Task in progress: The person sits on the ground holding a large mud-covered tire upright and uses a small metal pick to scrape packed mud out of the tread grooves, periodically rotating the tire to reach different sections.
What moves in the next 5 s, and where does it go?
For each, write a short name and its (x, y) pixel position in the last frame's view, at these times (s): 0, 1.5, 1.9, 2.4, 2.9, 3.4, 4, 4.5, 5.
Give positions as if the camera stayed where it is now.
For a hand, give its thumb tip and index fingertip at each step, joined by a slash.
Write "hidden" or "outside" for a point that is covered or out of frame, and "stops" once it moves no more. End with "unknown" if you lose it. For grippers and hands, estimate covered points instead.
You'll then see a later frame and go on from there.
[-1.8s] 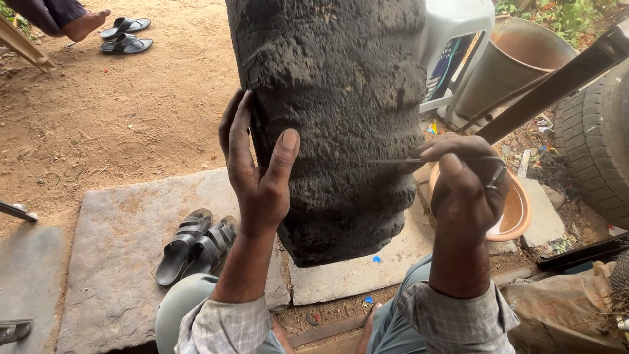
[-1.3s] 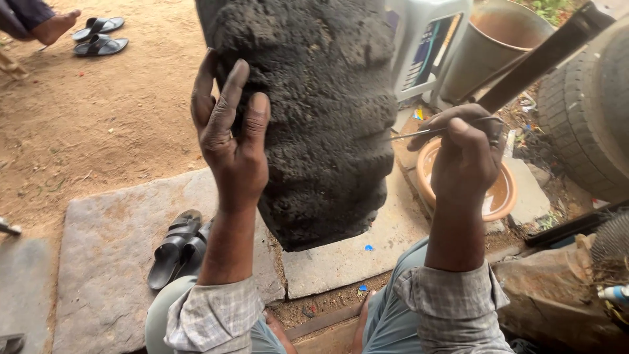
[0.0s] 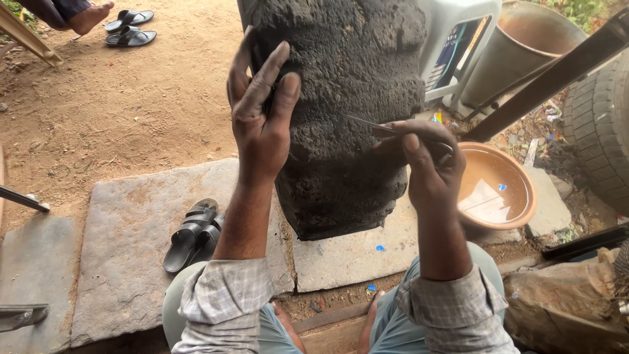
large worn black tire: (339, 113) (331, 105) (334, 103) (335, 107) (335, 109) (325, 107) (323, 105) (322, 107) (316, 109)
small metal pick: (395, 130) (379, 162) (378, 159) (386, 150) (384, 150) (412, 136) (406, 142) (390, 152) (407, 140)
left hand: (292, 85)/(285, 60) (296, 174)/(248, 116) (296, 176)/(247, 120) (304, 175)/(250, 136) (302, 175)/(251, 134) (299, 158)/(266, 123) (290, 129)/(266, 94) (261, 121)/(267, 81) (259, 108)/(258, 71)
right hand: (412, 140)/(404, 126) (395, 171)/(386, 155) (394, 168)/(386, 153) (397, 159)/(392, 143) (397, 161)/(392, 147) (425, 147)/(419, 133) (417, 144)/(409, 133) (400, 155)/(393, 144) (407, 145)/(404, 133)

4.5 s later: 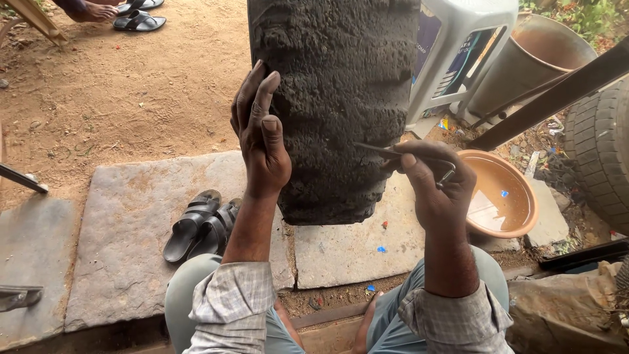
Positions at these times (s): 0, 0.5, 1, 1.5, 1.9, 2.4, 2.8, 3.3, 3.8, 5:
large worn black tire: (332, 106) (326, 107) (328, 106) (326, 110) (329, 109) (332, 117) (326, 125) (331, 130) (322, 128) (346, 129)
small metal pick: (401, 154) (419, 143) (417, 142) (414, 153) (441, 138) (389, 167) (362, 175) (459, 126) (403, 137) hidden
left hand: (269, 119)/(277, 76) (267, 105)/(267, 66) (270, 100)/(268, 62) (271, 98)/(268, 62) (271, 102)/(270, 66) (243, 118)/(239, 85) (237, 148)/(240, 125) (235, 146)/(250, 128) (240, 141)/(260, 129) (265, 173)/(287, 167)
right hand: (410, 158)/(404, 147) (419, 148)/(416, 135) (421, 147)/(416, 136) (422, 152)/(411, 147) (446, 139)/(439, 132) (395, 172)/(388, 162) (366, 179)/(359, 170) (476, 139)/(465, 126) (400, 139)/(391, 130) (402, 144)/(393, 137)

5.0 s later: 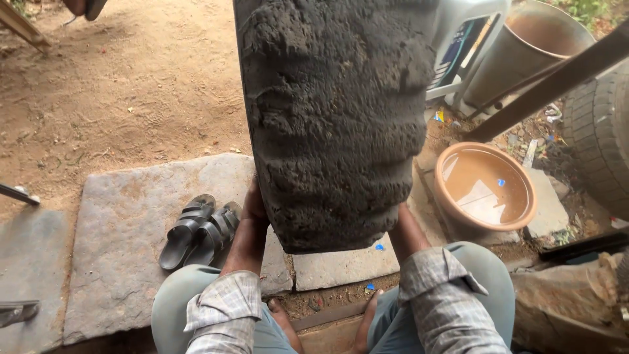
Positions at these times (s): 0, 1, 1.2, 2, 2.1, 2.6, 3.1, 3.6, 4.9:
large worn black tire: (339, 123) (350, 139) (349, 142) (344, 129) (344, 129) (340, 129) (343, 129) (337, 127) (334, 122)
small metal pick: hidden (474, 116) (472, 115) (475, 139) (443, 148) (386, 172) (379, 173) (365, 182) (331, 188)
left hand: (259, 170)/(281, 163) (298, 190)/(266, 141) (294, 190)/(277, 151) (290, 119)/(291, 92) (289, 115)/(291, 88) (286, 114)/(293, 89) (288, 116)/(295, 89) (281, 114)/(288, 87) (278, 117)/(286, 90)
right hand: (396, 137)/(387, 130) (494, 120)/(471, 96) (499, 125)/(483, 100) (505, 161)/(489, 144) (472, 168)/(457, 154) (402, 186)/(396, 170) (391, 186)/(390, 173) (374, 198)/(369, 183) (337, 208)/(328, 190)

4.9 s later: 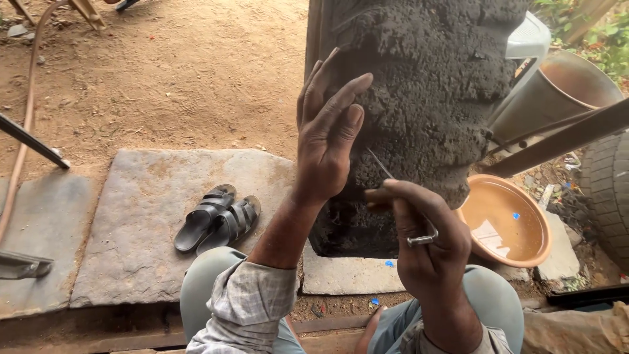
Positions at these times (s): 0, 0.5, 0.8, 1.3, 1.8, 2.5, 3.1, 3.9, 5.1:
large worn black tire: (408, 123) (409, 124) (411, 123) (404, 120) (401, 121) (403, 122) (405, 120) (394, 116) (406, 119)
small metal pick: (395, 182) (388, 178) (385, 178) (367, 168) (369, 167) (380, 168) (383, 167) (398, 121) (447, 130)
left hand: (358, 110)/(367, 89) (360, 108)/(370, 86) (363, 109)/(371, 86) (356, 96)/(359, 76) (355, 94)/(356, 75) (353, 94)/(355, 75) (356, 97)/(358, 73) (347, 88)/(349, 65) (352, 94)/(355, 72)
right hand: (398, 201)/(392, 183) (394, 212)/(386, 180) (393, 201)/(391, 179) (358, 195)/(370, 172) (364, 196)/(375, 173) (380, 195)/(383, 172) (386, 194)/(388, 170) (420, 115)/(406, 118) (470, 150)/(455, 130)

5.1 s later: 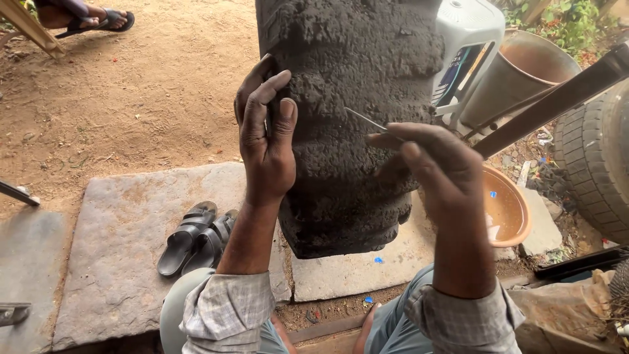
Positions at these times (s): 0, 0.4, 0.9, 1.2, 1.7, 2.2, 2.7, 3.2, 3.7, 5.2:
large worn black tire: (349, 123) (348, 121) (347, 118) (337, 117) (334, 118) (336, 120) (336, 121) (337, 122) (333, 116) (338, 97)
small metal pick: (388, 130) (379, 126) (380, 122) (378, 119) (382, 131) (379, 132) (378, 132) (367, 124) (363, 119) (341, 78)
left hand: (290, 104)/(291, 81) (290, 101)/(291, 77) (298, 107)/(295, 84) (301, 114)/(297, 90) (302, 118)/(299, 92) (302, 118)/(297, 92) (302, 118)/(297, 92) (308, 118)/(303, 95) (306, 102)/(303, 84) (284, 47)/(285, 26)
right hand: (412, 147)/(397, 128) (398, 143)/(384, 125) (404, 133)/(387, 121) (421, 141)/(383, 115) (389, 146)/(385, 134) (387, 147)/(379, 130) (386, 147)/(376, 130) (390, 129)/(402, 143) (371, 131)/(363, 118) (357, 94)/(355, 75)

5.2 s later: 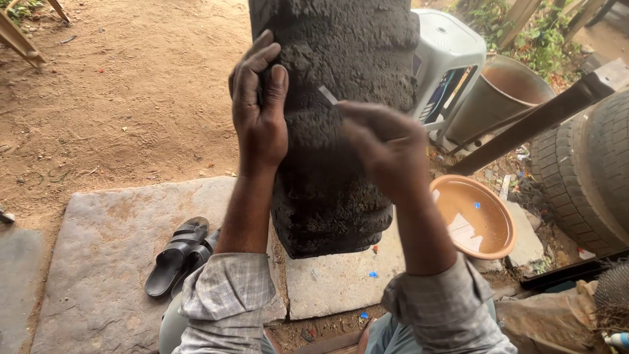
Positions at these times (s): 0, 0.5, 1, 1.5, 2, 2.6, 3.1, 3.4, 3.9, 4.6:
large worn black tire: (334, 123) (325, 130) (310, 138) (315, 138) (323, 140) (326, 149) (326, 151) (339, 157) (349, 168) (359, 175)
small metal pick: (338, 104) (433, 128) (425, 137) (419, 138) (399, 146) hidden hidden hidden hidden (477, 148)
left hand: (279, 72)/(279, 50) (252, 35)/(254, 17) (219, 30)/(219, 16) (233, 37)/(242, 29) (244, 49)/(249, 34) (232, 161)/(246, 152) (258, 197)/(274, 189) (259, 215)/(278, 208) (248, 207)/(285, 196) (314, 251)/(268, 190)
right hand: (355, 121)/(352, 102) (434, 148)/(439, 130) (428, 156)/(423, 144) (416, 161)/(410, 146) (401, 157)/(390, 149) (391, 172)/(380, 164) (427, 171)/(409, 162) (433, 167)/(410, 159) (435, 159)/(399, 153) (471, 179)/(465, 149)

